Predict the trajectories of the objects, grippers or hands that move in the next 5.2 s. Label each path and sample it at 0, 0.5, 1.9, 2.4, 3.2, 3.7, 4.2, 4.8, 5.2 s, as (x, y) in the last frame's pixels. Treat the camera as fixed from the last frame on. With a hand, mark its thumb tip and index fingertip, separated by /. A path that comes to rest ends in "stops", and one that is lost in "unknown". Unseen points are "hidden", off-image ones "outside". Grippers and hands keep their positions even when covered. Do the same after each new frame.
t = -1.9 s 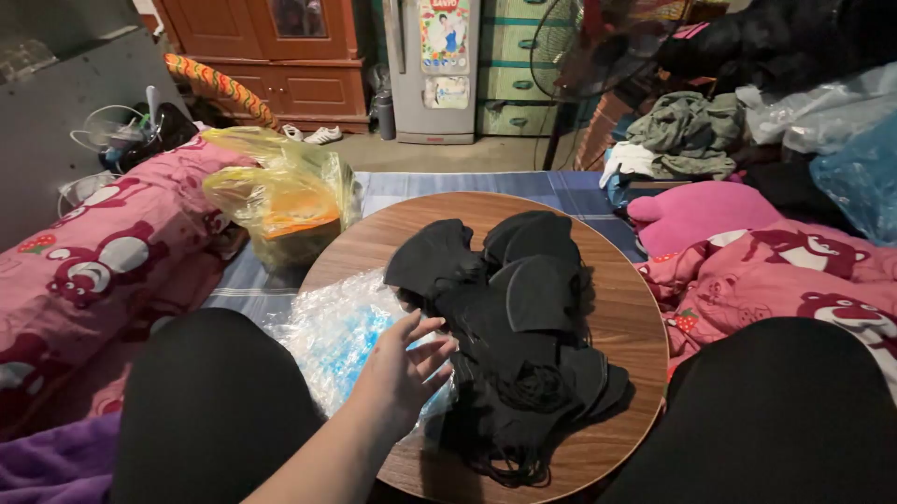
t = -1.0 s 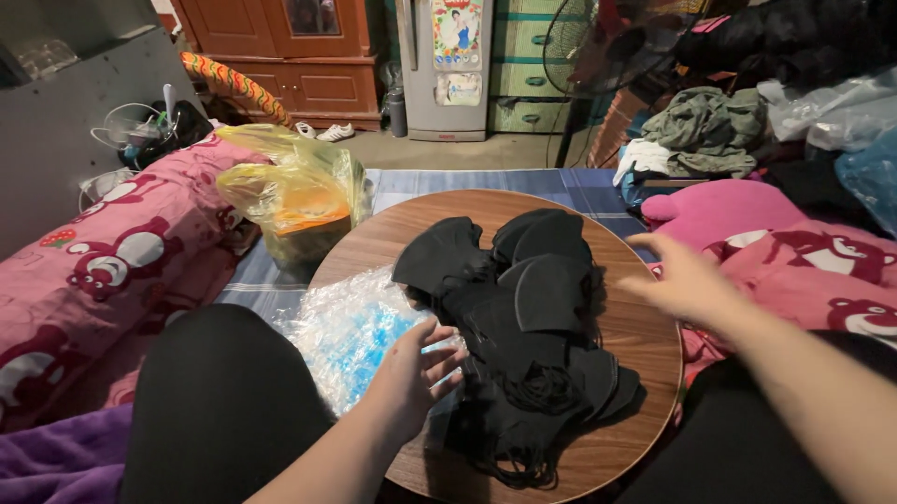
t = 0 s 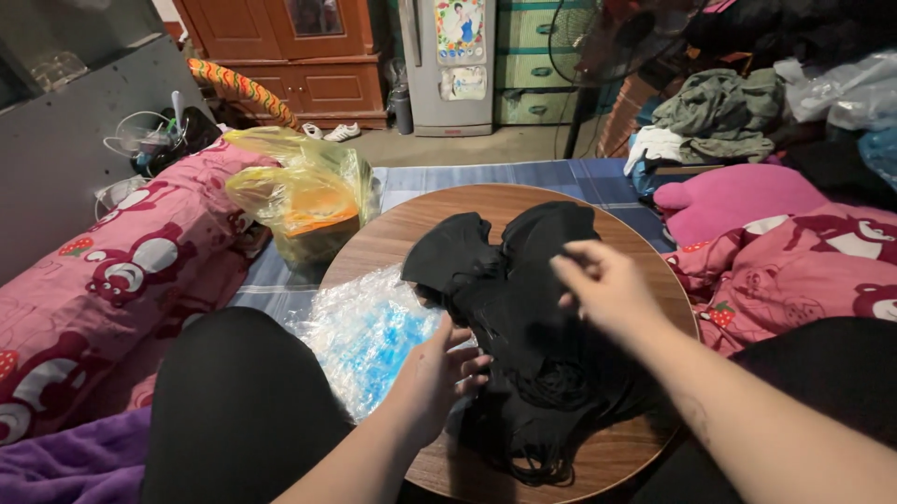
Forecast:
black face mask: (540, 291) (495, 347) (441, 328) (444, 332) (461, 339) (476, 352) (485, 346) (488, 339) (442, 304)
black face mask: hidden hidden (526, 319) (529, 322) (535, 292) (491, 336) (492, 340) (491, 336) (445, 304)
left hand: (445, 313)/(475, 334) (486, 314)/(517, 328) (414, 310)/(444, 319) (420, 309)/(448, 319) (446, 307)/(479, 324) (474, 300)/(515, 312) (482, 313)/(507, 323) (474, 312)/(494, 337) (411, 294)/(425, 313)
right hand: (553, 267)/(556, 256) (505, 324)/(511, 326) (505, 350)/(545, 322) (522, 357)/(533, 345) (554, 262)/(552, 244) (506, 309)/(497, 294) (502, 314)/(497, 303) (499, 330)/(517, 343) (502, 305)/(517, 310)

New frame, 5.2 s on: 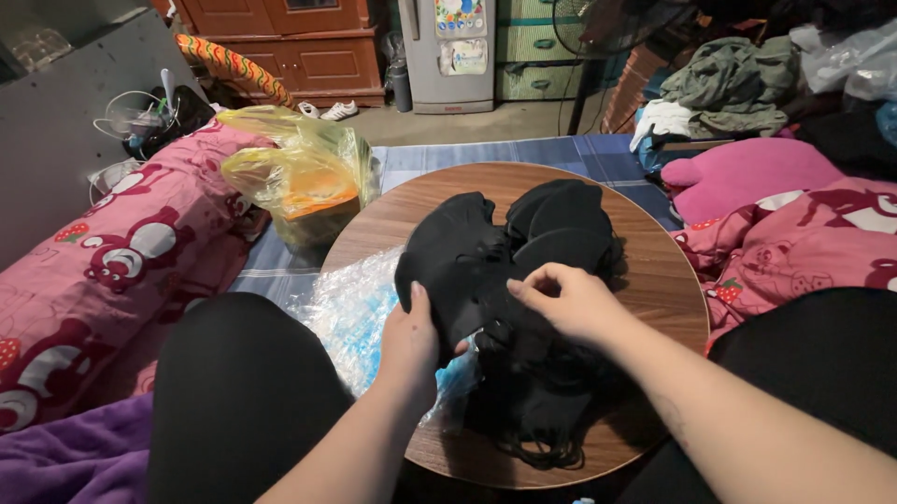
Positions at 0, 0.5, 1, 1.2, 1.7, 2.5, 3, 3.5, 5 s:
black face mask: (446, 287) (443, 294) (453, 296) (460, 301) hidden hidden hidden hidden (479, 318)
black face mask: (448, 287) (445, 294) (455, 295) (463, 301) hidden hidden hidden hidden hidden
black face mask: hidden (525, 304) (565, 268) (563, 240) (496, 312) (499, 321) (497, 325) (505, 346) (482, 318)
black face mask: hidden hidden hidden hidden hidden (564, 252) (564, 252) (564, 252) (571, 222)
left hand: (414, 277)/(429, 296) (418, 279)/(435, 300) (433, 268)/(450, 288) (445, 271)/(462, 294) (433, 267)/(492, 292) (495, 298)/(517, 303) (497, 307)/(511, 328) (505, 320)/(510, 349) (452, 281)/(490, 308)
right hand: (508, 287)/(523, 292) (507, 337)/(523, 294) (577, 241)/(575, 241) (595, 204)/(591, 204) (510, 275)/(508, 262) (510, 276)/(506, 264) (508, 296)/(502, 255) (497, 314)/(479, 280) (595, 214)/(626, 200)

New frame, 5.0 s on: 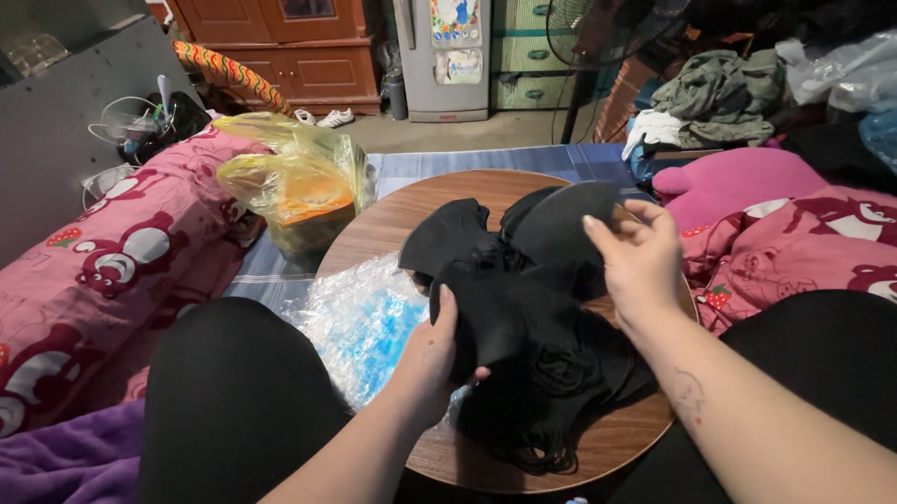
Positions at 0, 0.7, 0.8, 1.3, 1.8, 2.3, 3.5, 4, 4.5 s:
black face mask: (474, 322) hidden hidden hidden hidden (451, 305) (416, 306) (419, 308) hidden
black face mask: (563, 228) (494, 318) (496, 321) (494, 325) (490, 330) (454, 305) (418, 306) (421, 308) hidden
black face mask: hidden hidden hidden hidden hidden hidden (507, 298) (527, 298) (491, 296)
left hand: (447, 286)/(485, 313) (445, 277)/(502, 287) (470, 284)/(514, 300) (490, 307)/(506, 309) (486, 306)/(501, 332) (431, 285)/(447, 316) (404, 284)/(411, 316) (405, 286)/(413, 316) (433, 280)/(483, 294)
right hand: (587, 220)/(617, 206) (502, 293)/(493, 271) (502, 295)/(490, 272) (501, 291)/(498, 267) (498, 315)/(487, 283) (518, 306)/(521, 282) (542, 329)/(532, 305) (539, 306)/(538, 293) (515, 272)/(503, 260)

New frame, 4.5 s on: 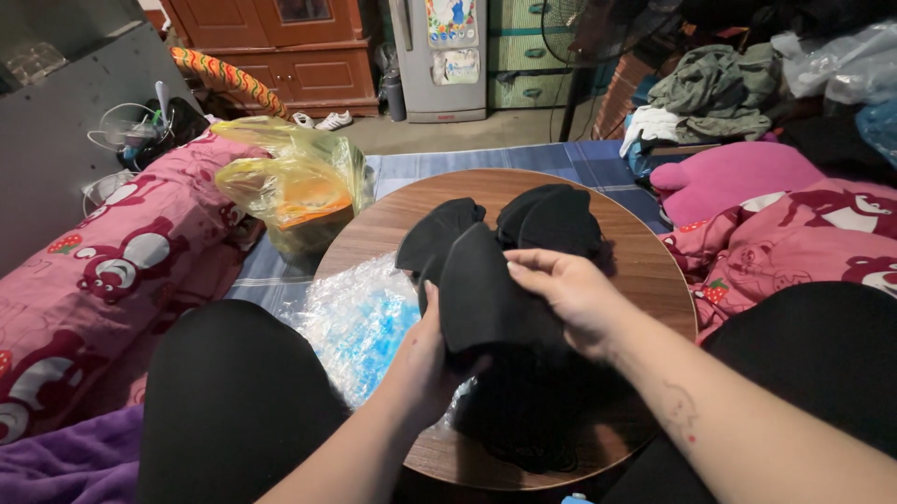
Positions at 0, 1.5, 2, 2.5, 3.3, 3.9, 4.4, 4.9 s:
black face mask: hidden hidden hidden hidden (423, 305) (461, 310) hidden hidden
black face mask: (488, 294) (488, 323) (494, 349) (457, 305) (425, 305) (462, 310) hidden hidden
black face mask: hidden hidden hidden hidden (519, 298) (534, 254) (493, 319) (490, 323)
left hand: (429, 280)/(480, 293) (492, 319)/(496, 336) (491, 322)/(494, 353) (424, 282)/(444, 324) (392, 285)/(419, 325) (438, 283)/(472, 321) (435, 275)/(499, 286) (483, 298)/(501, 315)
right hand: (512, 270)/(500, 258) (489, 296)/(482, 255) (478, 312)/(466, 291) (520, 317)/(512, 299) (511, 337)/(518, 319) (560, 222)/(554, 231) (500, 274)/(500, 279) (498, 279)/(502, 284)

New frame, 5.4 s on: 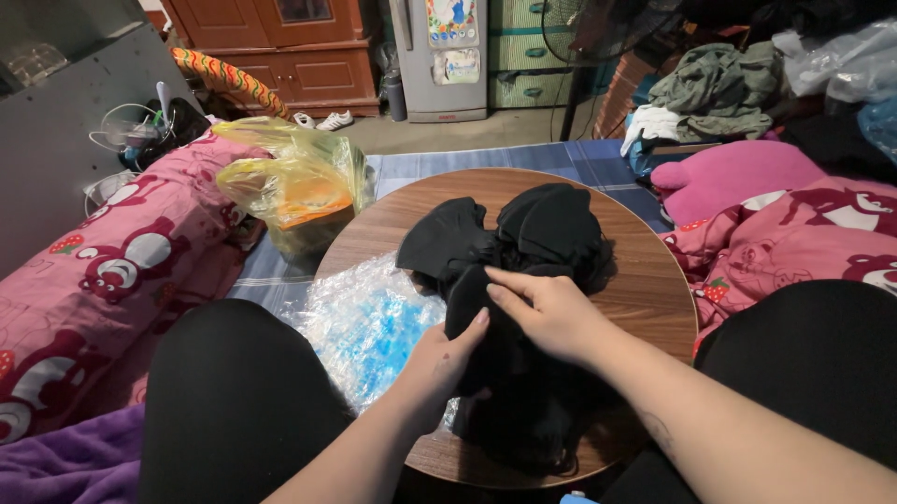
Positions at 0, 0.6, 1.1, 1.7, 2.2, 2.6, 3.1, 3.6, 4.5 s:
black face mask: (488, 325) (494, 340) (460, 304) (409, 290) (404, 298) (423, 299) hidden hidden hidden
black face mask: hidden hidden hidden hidden (511, 303) (540, 245) (484, 308) (484, 314) (487, 327)
left hand: (489, 308)/(498, 331) (489, 309)/(500, 336) (436, 284)/(455, 305) (386, 269)/(405, 297) (377, 275)/(391, 305) (407, 270)/(415, 302) (432, 274)/(493, 284) (469, 285)/(501, 300) (494, 314)/(503, 323)
right hand: (494, 292)/(487, 263) (483, 309)/(473, 265) (520, 313)/(515, 302) (507, 315)/(519, 291) (523, 332)/(525, 323) (561, 230)/(561, 224) (498, 274)/(494, 264) (494, 284)/(493, 273) (488, 297)/(475, 249)

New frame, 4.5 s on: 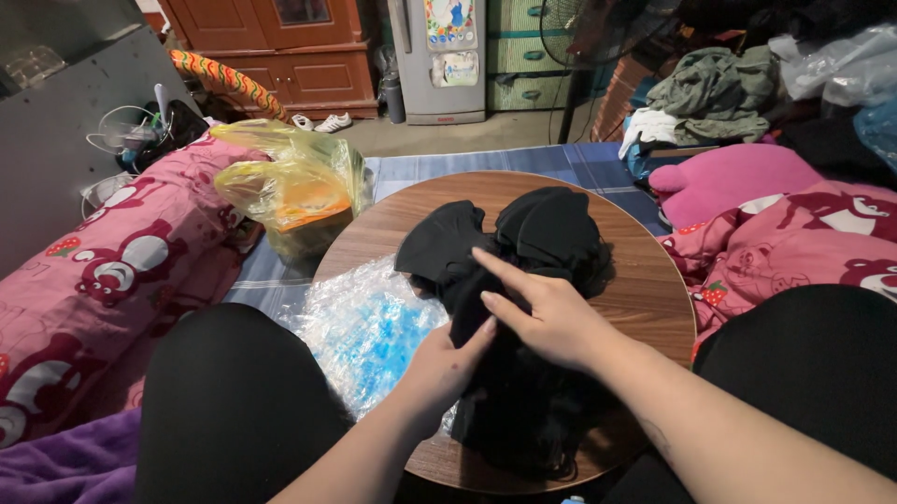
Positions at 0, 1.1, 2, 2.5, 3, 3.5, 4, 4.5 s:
black face mask: hidden (426, 292) (404, 300) (407, 299) (407, 300) (433, 302) hidden hidden
black face mask: (488, 330) (427, 292) (406, 300) (408, 299) (408, 300) (434, 302) hidden hidden
black face mask: hidden hidden (512, 303) (514, 312) (514, 308) (520, 256) (489, 311) (487, 316)
left hand: (496, 318)/(504, 326) (405, 271)/(428, 307) (383, 282)/(399, 310) (387, 277)/(400, 309) (390, 279)/(402, 310) (419, 281)/(444, 301) (420, 277)/(499, 296) (482, 299)/(495, 318)
right hand: (489, 301)/(476, 252) (505, 321)/(506, 291) (514, 340)/(514, 317) (526, 348)/(528, 348) (530, 329)/(533, 338) (538, 261)/(535, 230) (524, 307)/(497, 273) (518, 303)/(496, 281)

